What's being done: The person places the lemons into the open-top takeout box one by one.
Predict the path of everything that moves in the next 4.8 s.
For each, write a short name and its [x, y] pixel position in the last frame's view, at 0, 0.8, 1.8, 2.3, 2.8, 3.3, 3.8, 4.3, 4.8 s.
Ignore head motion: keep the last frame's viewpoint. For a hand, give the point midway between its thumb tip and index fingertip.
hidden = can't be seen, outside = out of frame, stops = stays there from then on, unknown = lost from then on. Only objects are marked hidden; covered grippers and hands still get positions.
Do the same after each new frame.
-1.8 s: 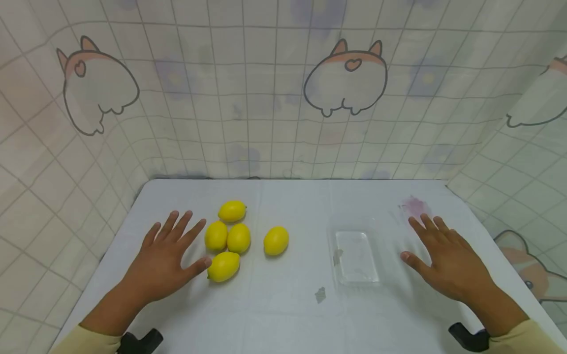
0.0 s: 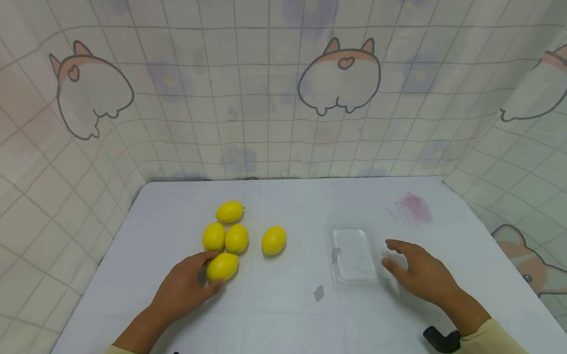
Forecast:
yellow lemon: [222, 267] [235, 269] [260, 263] [271, 262] [279, 260] [289, 261] [298, 260] [306, 259] [317, 259]
left hand: [222, 264] [234, 265] [258, 260] [268, 259] [275, 257] [285, 257] [294, 256] [302, 254] [313, 254]

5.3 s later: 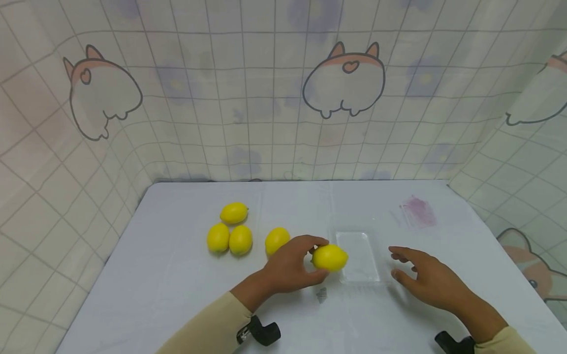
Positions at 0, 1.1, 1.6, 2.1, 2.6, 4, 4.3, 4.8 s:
yellow lemon: [330, 259] [356, 259] stops
yellow lemon: [277, 240] [277, 240] [277, 240] [277, 240] [277, 240] [284, 243] [286, 245] [297, 246]
left hand: [325, 255] [335, 252] [312, 247] [289, 241] [281, 240] [285, 241] [287, 241] [297, 243]

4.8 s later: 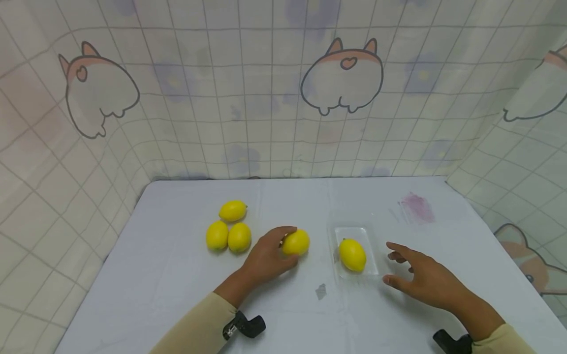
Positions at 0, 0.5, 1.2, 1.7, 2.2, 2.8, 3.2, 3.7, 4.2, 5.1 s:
yellow lemon: [296, 243] [311, 244] [326, 245] [333, 246] [340, 246] [350, 251] [355, 260] stops
left hand: [296, 240] [310, 241] [325, 242] [332, 244] [339, 244] [345, 250] [340, 249] [322, 247] [308, 245] [281, 239]

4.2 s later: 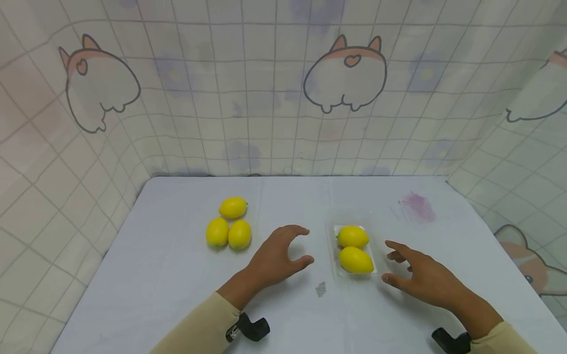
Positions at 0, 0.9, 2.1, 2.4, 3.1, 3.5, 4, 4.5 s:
left hand: [309, 243] [282, 237] [255, 226] [246, 226] [230, 225] [225, 227] [223, 230] [222, 230]

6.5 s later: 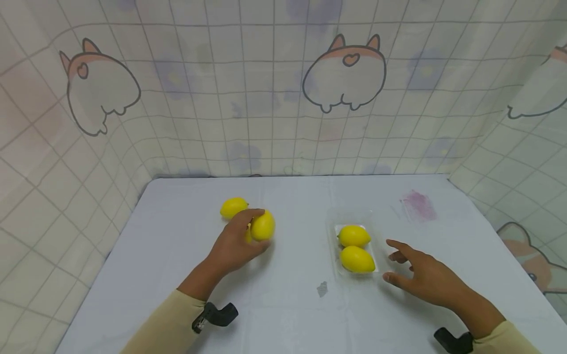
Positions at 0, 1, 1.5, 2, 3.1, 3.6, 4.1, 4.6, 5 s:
yellow lemon: [262, 226] [290, 234] [306, 236] [318, 237] [339, 237] [346, 235] stops
left hand: [266, 226] [293, 233] [307, 234] [319, 236] [340, 234] [340, 236] [329, 235] [304, 230] [295, 229]

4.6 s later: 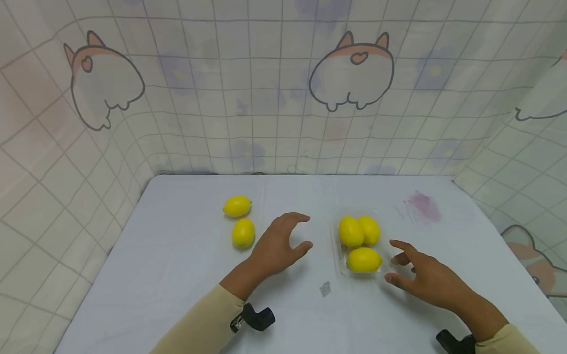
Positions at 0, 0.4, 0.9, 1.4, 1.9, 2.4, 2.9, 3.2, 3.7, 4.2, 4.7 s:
yellow lemon: [244, 233] [244, 233] [244, 233] [244, 233] [244, 233] [244, 233] [244, 234] [244, 234] [244, 235] [260, 236] [278, 238]
left hand: [309, 229] [299, 228] [286, 229] [272, 227] [260, 225] [250, 225] [248, 228] [248, 228] [250, 229] [264, 232] [280, 235]

